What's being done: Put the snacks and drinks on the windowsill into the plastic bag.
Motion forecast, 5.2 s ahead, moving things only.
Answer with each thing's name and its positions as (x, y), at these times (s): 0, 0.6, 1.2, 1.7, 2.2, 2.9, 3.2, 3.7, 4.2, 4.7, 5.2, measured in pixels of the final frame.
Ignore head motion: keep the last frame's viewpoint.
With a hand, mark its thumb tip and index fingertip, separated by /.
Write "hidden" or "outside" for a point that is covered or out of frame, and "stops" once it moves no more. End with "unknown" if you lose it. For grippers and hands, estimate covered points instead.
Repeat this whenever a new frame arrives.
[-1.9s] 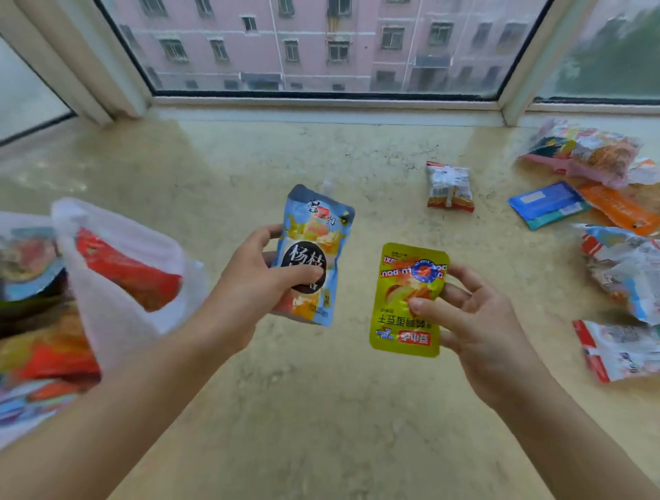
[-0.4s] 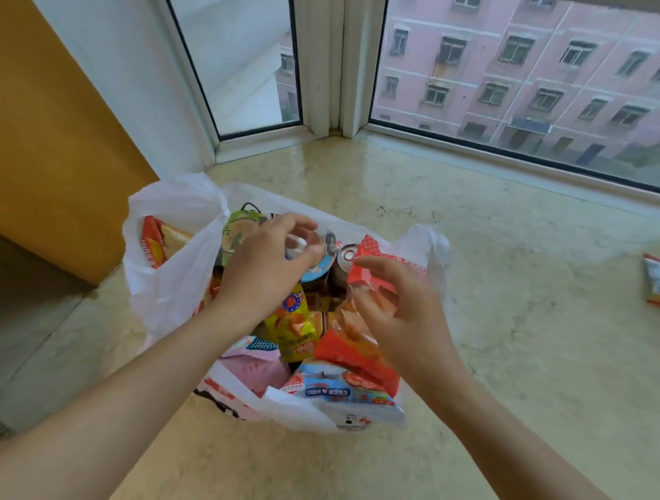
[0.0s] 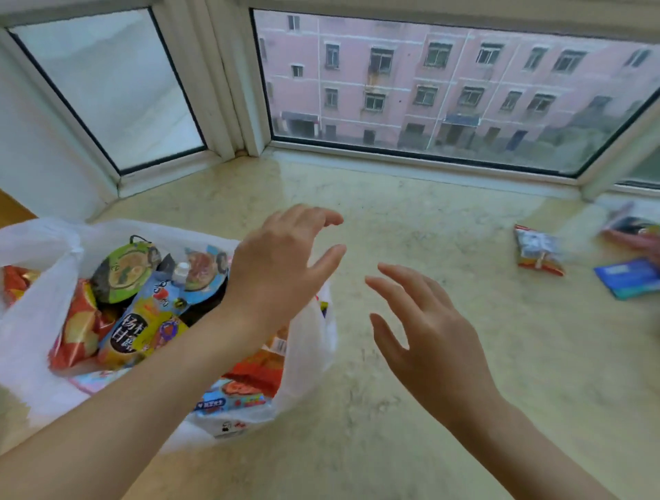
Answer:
large blue and white snack bag: outside outside outside outside outside (658, 336) (608, 333) (456, 311) (151, 296) (117, 301) (106, 306)
small white snack packet with red edges: outside outside outside outside outside outside outside (581, 337) (261, 341) (126, 359) (117, 368)
left hand: (343, 241)/(341, 216) (614, 315)/(600, 280) outside outside outside (658, 323)/(616, 297) (593, 318)/(561, 293) (435, 282)/(403, 262) (146, 259)/(150, 269) (141, 266)/(99, 220) (165, 307)/(187, 270)
right hand: (378, 318)/(375, 280) outside outside outside outside outside outside (551, 334)/(577, 265) (301, 318)/(328, 222) (202, 336)/(212, 274) (203, 349)/(206, 300)

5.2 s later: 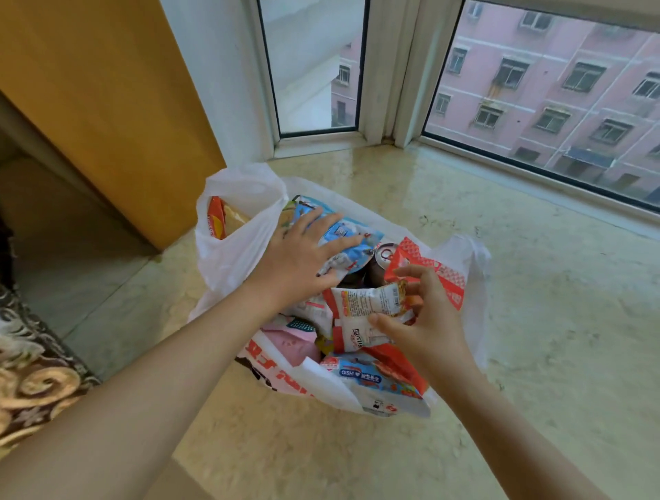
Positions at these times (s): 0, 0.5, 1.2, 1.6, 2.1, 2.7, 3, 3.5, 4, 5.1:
large blue and white snack bag: (328, 253) outside stops
small white snack packet with red edges: (368, 314) (357, 310) outside stops
white plastic shopping bag: (335, 304) (335, 304) (335, 304) (342, 299) (383, 300) (452, 343) (618, 405) (608, 405) stops
left hand: (342, 268)/(358, 240) (342, 262)/(360, 237) (435, 385)/(436, 301) (427, 352)/(434, 293) (446, 330)/(457, 277) (563, 389)/(584, 331) outside outside outside outside
right hand: (371, 319)/(393, 275) (384, 322)/(371, 286) (474, 334)/(483, 264) (520, 266)/(579, 200) (629, 225)/outside outside outside outside outside outside

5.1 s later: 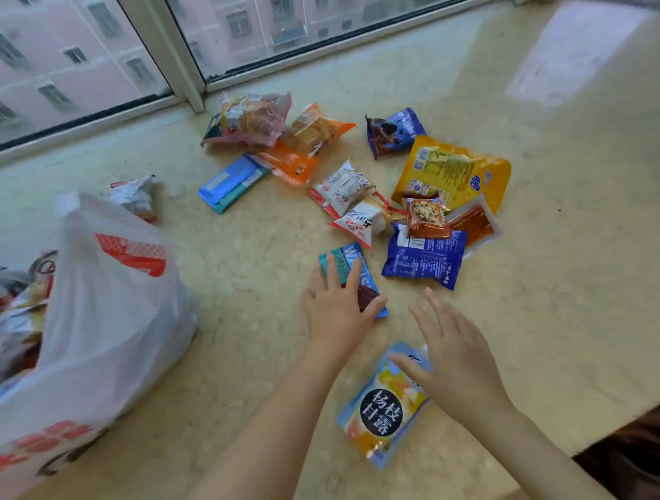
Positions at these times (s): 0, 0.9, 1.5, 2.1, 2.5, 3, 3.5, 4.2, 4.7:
teal WANS cookie packet: (353, 278) (350, 289) (337, 313) (55, 403) outside (15, 304) (11, 271) stops
blue mango drink pouch: (384, 405) (372, 356) (358, 381) outside outside outside outside stops
left hand: (383, 294)/(358, 255) (357, 319)/(336, 259) (333, 335)/(331, 314) outside outside outside outside (215, 332)/(239, 270) (396, 254)/(391, 193)
right hand: (393, 351)/(414, 312) (362, 321)/(386, 264) (370, 357)/(388, 323) outside/(146, 396) outside outside/(2, 287) outside (348, 412)/(359, 333) (460, 307)/(471, 258)

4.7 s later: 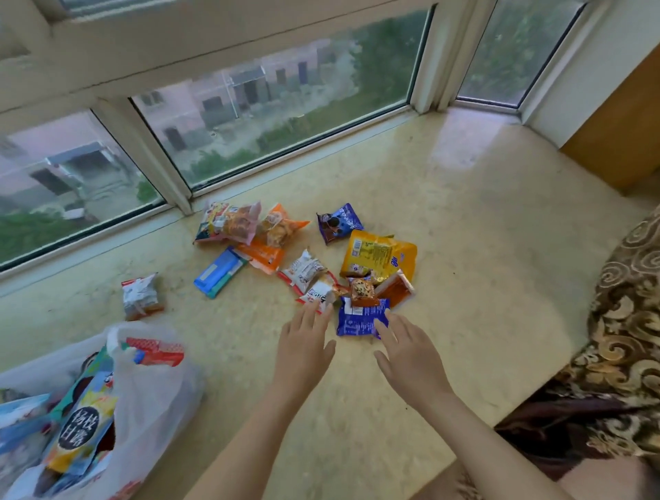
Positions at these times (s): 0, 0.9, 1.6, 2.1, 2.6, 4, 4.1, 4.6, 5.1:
small white snack packet with red edges: (322, 293) (325, 308) (290, 329) (136, 407) (20, 451) (47, 430) stops
small brown cookie packet: (362, 291) (355, 294) (327, 303) (188, 359) (49, 417) hidden hidden hidden hidden
dark blue snack packet: (362, 318) (362, 318) (362, 318) (362, 318) (362, 318) (362, 318) (362, 318) (369, 322) (352, 332)
left hand: (335, 336)/(330, 297) (329, 305)/(319, 280) (297, 327)/(276, 304) (138, 401)/(91, 368) (10, 445)/outside (225, 371)/(227, 335) (266, 367)/(264, 334) (365, 336)/(363, 299) (351, 328)/(339, 313)
right hand: (379, 362)/(383, 329) (353, 300)/(362, 283) (327, 309)/(331, 290) (192, 373)/(191, 346) (59, 417)/(44, 400) (264, 396)/(266, 355) (303, 392)/(305, 349) (383, 352)/(387, 321) (387, 305)/(418, 287)

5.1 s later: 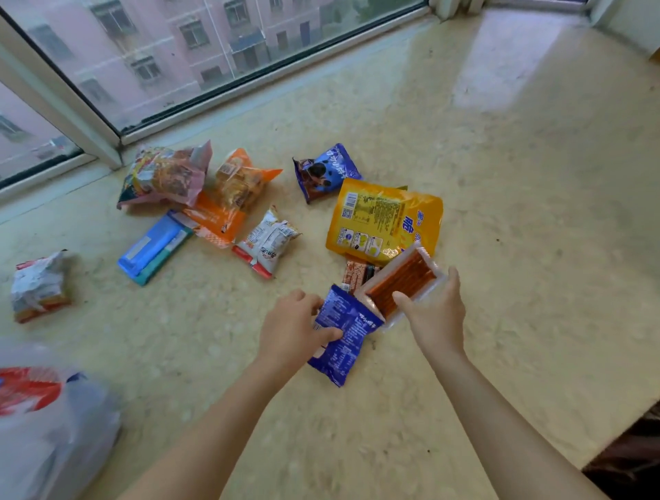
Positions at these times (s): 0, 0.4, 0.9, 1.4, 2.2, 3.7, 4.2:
dark blue snack packet: (342, 334) (320, 335) (308, 345) (163, 397) outside outside outside
clear packet of spicy sticks: (401, 283) (394, 292) (361, 303) (292, 334) outside outside outside
left hand: (341, 327)/(325, 304) (320, 332)/(297, 305) (311, 347)/(303, 324) (150, 412)/(134, 364) outside outside (286, 362)/(280, 312)
right hand: (396, 290)/(444, 263) (381, 302)/(428, 254) (374, 315)/(383, 298) (312, 324)/(329, 297) outside outside/(48, 452) (341, 391)/(350, 342)

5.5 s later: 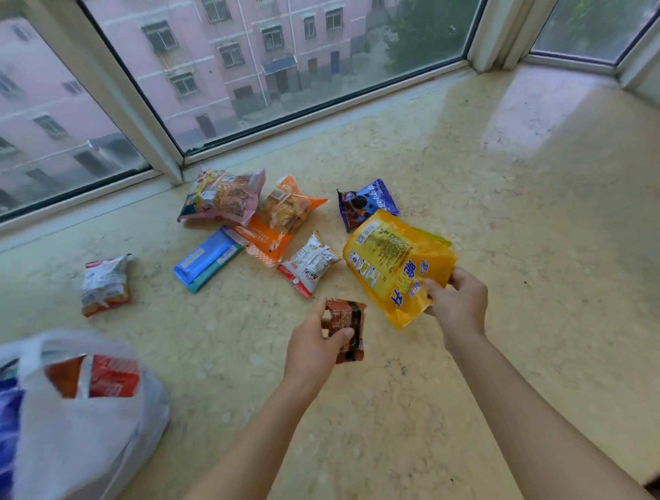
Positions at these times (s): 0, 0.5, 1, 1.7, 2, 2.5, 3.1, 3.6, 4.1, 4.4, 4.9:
white plastic shopping bag: (74, 418) (74, 418) (74, 418) (74, 418) (74, 418) (66, 446) outside outside outside outside outside
small brown cookie packet: (343, 330) (91, 395) outside outside outside outside hidden hidden hidden hidden hidden
large yellow snack pouch: (398, 267) (280, 340) outside outside outside outside outside outside outside stops
left hand: (347, 327)/(337, 298) (102, 391)/(84, 337) outside outside outside outside outside outside outside outside outside
right hand: (420, 279)/(424, 272) (342, 313)/(336, 287) unknown

